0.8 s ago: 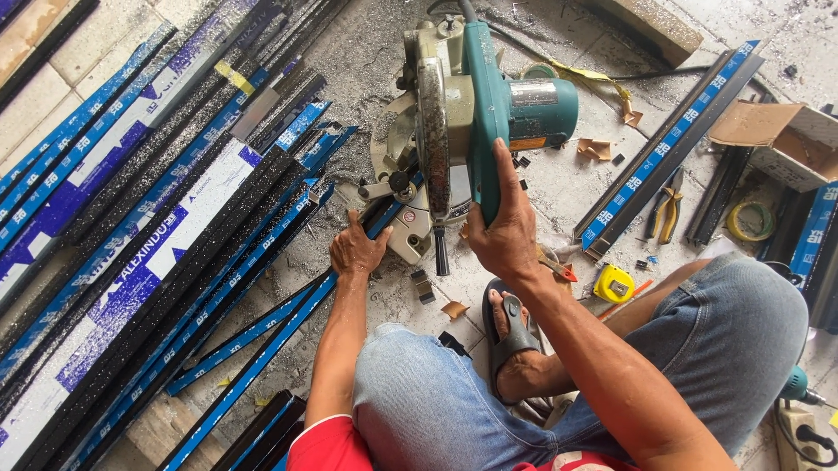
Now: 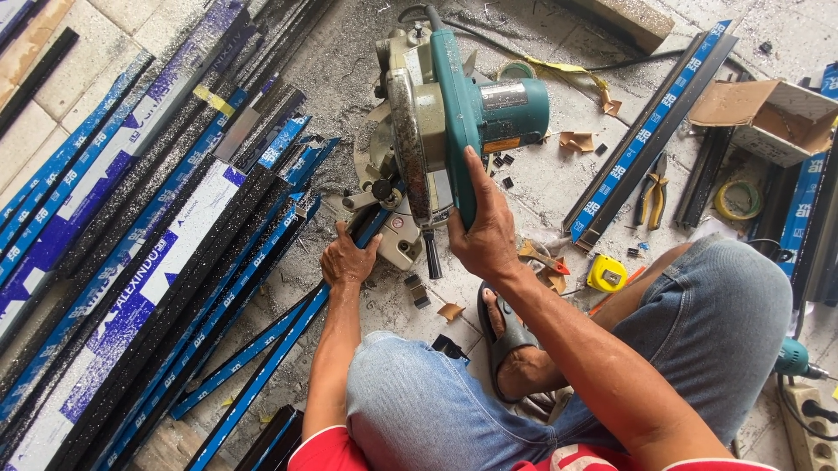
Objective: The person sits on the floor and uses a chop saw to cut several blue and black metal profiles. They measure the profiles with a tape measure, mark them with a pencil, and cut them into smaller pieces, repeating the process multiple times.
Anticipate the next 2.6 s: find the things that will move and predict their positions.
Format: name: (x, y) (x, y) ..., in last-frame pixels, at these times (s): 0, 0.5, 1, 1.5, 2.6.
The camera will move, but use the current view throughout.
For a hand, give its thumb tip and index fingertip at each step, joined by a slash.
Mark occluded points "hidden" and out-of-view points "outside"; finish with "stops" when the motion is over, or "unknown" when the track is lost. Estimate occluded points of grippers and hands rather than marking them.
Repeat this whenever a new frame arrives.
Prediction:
teal and grey chop saw: (448, 118) (450, 114) (448, 118) (448, 123) (447, 135)
right hand: (458, 211)/(471, 149) (457, 211)/(469, 149) (457, 213)/(470, 153) (458, 220)/(469, 171) (456, 229)/(466, 191)

